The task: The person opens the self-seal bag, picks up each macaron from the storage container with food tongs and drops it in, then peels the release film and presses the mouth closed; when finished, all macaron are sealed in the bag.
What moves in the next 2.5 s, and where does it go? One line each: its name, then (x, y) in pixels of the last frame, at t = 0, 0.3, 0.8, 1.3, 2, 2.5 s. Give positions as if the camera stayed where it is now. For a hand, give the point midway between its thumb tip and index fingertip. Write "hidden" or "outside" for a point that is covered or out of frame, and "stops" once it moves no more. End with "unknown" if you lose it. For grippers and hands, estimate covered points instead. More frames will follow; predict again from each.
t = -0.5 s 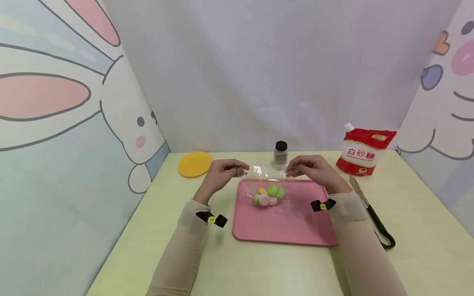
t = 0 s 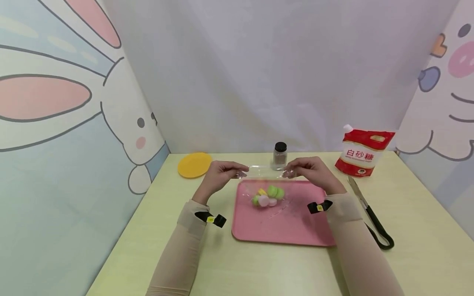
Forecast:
clear self-seal bag of macarons: (267, 189) (267, 189) (268, 193) (269, 194) (259, 189) (217, 212)
left hand: (243, 170) (247, 171) (257, 174) (261, 185) (236, 174) (192, 192)
right hand: (290, 169) (291, 166) (286, 175) (285, 186) (287, 176) (245, 193)

